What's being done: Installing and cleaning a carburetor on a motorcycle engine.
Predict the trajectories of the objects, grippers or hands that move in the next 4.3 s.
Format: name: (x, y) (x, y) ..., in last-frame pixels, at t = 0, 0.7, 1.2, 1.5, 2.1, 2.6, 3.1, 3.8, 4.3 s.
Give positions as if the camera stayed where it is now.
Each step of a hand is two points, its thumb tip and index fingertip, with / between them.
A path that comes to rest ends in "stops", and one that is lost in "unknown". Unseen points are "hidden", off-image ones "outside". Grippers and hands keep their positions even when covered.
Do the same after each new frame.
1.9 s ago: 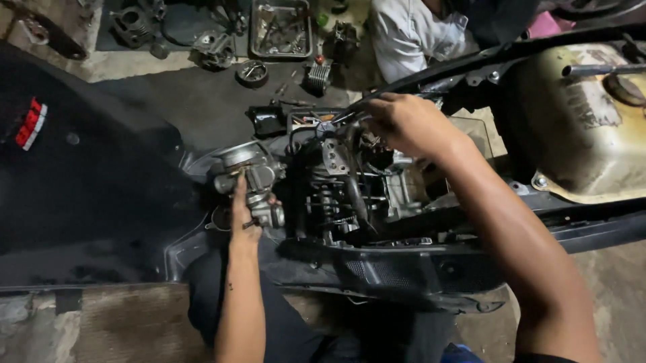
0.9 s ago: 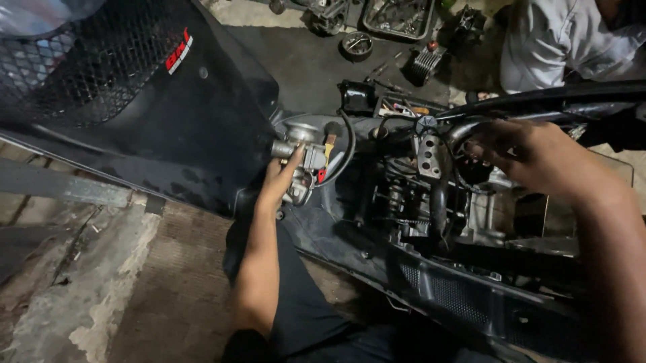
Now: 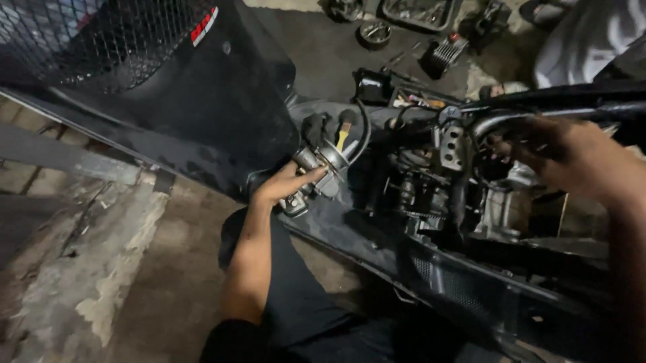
silver metal carburetor: (315, 176) (302, 199) (297, 198) (294, 197) (297, 193) (296, 191) (305, 183) (308, 174) (306, 180)
paintbrush with red-tipped yellow handle: (343, 133) (343, 133) (343, 133) (343, 133) (343, 133) (341, 134) (344, 115) (482, 107) outside
left hand: (323, 168)/(300, 161) (315, 199)/(295, 180) (308, 198)/(294, 192) (303, 199)/(284, 196) (296, 166)/(282, 164) (302, 193)/(281, 188) (302, 209)/(293, 180) (306, 202)/(296, 166) (449, 182)/(452, 150)
right hand: (502, 153)/(503, 136) (498, 164)/(494, 139) (499, 169)/(492, 146) (492, 165)/(489, 142) (361, 142)/(367, 141) (334, 146)/(337, 139) (325, 131)/(344, 114) (438, 151)/(438, 88) outside

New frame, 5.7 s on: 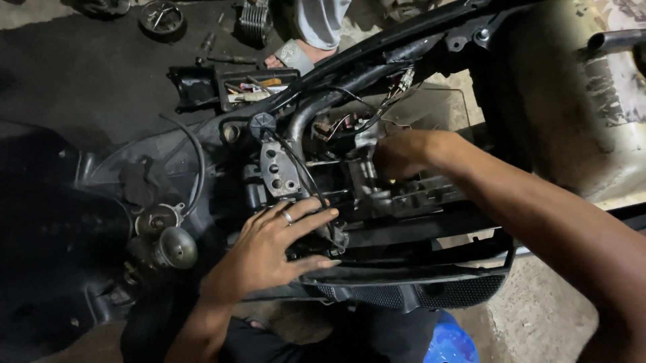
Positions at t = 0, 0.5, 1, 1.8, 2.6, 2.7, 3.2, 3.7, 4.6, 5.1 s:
left hand: (330, 264)/(336, 212) (330, 244)/(336, 215) (336, 238)/(343, 216) (366, 171)/(345, 168) (365, 167)/(342, 169) (364, 168)/(341, 169) (363, 166)/(342, 170) (364, 165)/(345, 171) (364, 160)/(342, 172) (356, 165)/(340, 173)
right hand: (381, 169)/(391, 174) (375, 165)/(382, 158) (374, 174)/(381, 162) (376, 169)/(376, 161) (376, 136)/(374, 132) (378, 140)/(372, 132) (369, 158)/(365, 148) (387, 136)/(384, 136) (353, 125)/(373, 144) (381, 138)/(385, 135)

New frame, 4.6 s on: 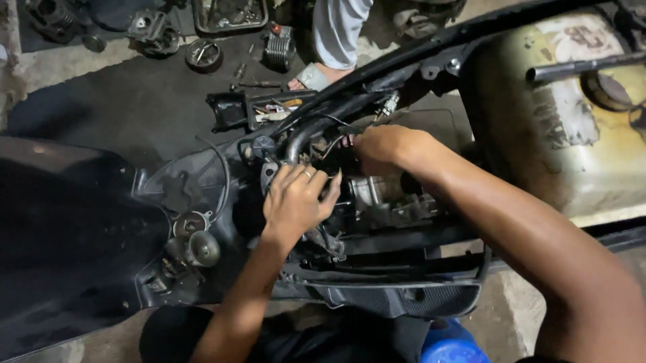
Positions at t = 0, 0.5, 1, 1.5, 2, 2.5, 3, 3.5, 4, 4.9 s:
left hand: (341, 177)/(322, 187) (334, 181)/(321, 188) (336, 184)/(325, 185) (338, 182)/(332, 183) (384, 181)/(375, 177) (371, 187)/(362, 181) (375, 177)/(365, 171) (373, 176)/(362, 170) (370, 176)/(357, 170) (365, 176)/(350, 169)
right hand: (343, 145)/(366, 161) (367, 156)/(374, 153) (362, 174)/(372, 171) (380, 143)/(387, 139) (375, 125)/(382, 122) (375, 127)/(379, 124) (373, 128)/(376, 126) (377, 127)/(380, 127) (374, 128)/(380, 129) (370, 125)/(375, 125)

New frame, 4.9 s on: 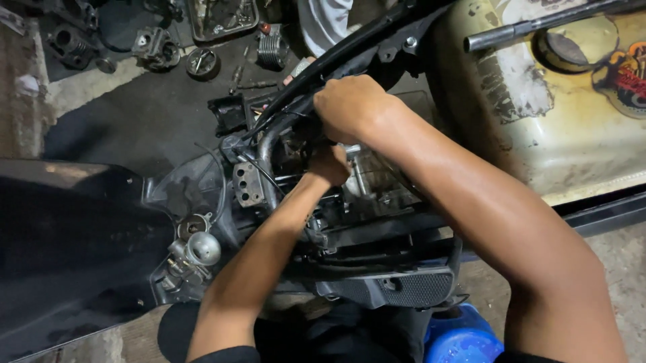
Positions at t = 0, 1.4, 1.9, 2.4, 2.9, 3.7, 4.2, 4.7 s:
left hand: (352, 168)/(339, 162) (317, 190)/(312, 185) (307, 180)/(301, 178) (301, 177)/(300, 173) (296, 174)/(297, 172) (287, 165)/(288, 168) (289, 165)/(292, 166) (292, 165)/(292, 169)
right hand: (333, 117)/(339, 116) (333, 154)/(339, 145) (342, 183)/(347, 180) (353, 168)/(356, 164) (343, 189)/(344, 185) (349, 202)/(349, 194) (343, 170)/(346, 171) (336, 173)/(343, 174)

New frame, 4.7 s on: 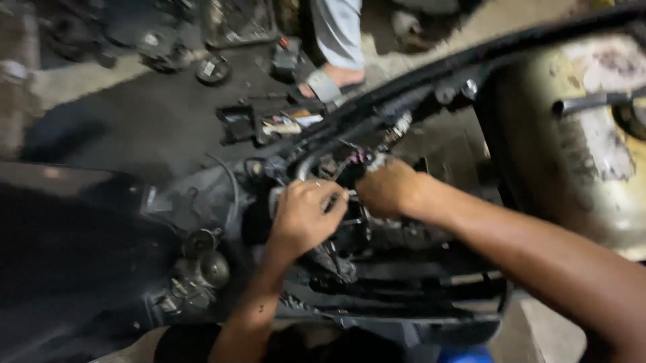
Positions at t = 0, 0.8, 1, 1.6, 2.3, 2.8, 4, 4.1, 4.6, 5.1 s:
paintbrush with red-tipped yellow handle: hidden hidden hidden hidden hidden (366, 200) (356, 219) (359, 219) (353, 209) (356, 212)
left hand: (343, 194)/(341, 198) (344, 188)/(343, 196) (344, 189)/(343, 197) (343, 191)/(343, 196) (335, 191)/(335, 201) (332, 195)/(331, 202) (308, 183)/(310, 198) (309, 183)/(310, 199) (309, 183)/(308, 200) (308, 181)/(304, 202)
right hand: (367, 198)/(374, 199) (373, 217)/(376, 215) (374, 204)/(379, 204) (380, 224)/(383, 226) (377, 200)/(379, 200) (381, 207)/(371, 205) (367, 244)/(363, 231) (372, 235)/(370, 227) (356, 214)/(362, 207) (377, 228)/(372, 220)

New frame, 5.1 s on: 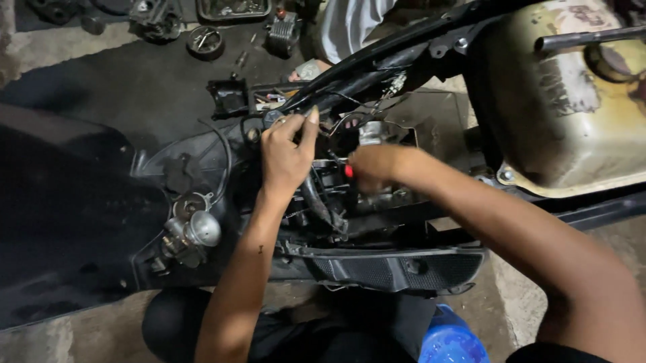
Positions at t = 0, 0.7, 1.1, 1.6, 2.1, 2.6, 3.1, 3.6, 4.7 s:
paintbrush with red-tipped yellow handle: (351, 169) (405, 130) (416, 106) (398, 120) (406, 116) (404, 123) (417, 102) (447, 86) (497, 78)
right hand: (371, 184)/(365, 178) (414, 147)/(418, 148) (428, 117)/(429, 114) (397, 135)/(400, 134) (408, 125)/(409, 129) (406, 130)/(408, 111) (412, 120)/(414, 99) (458, 88)/(458, 53) (486, 87)/(501, 107)

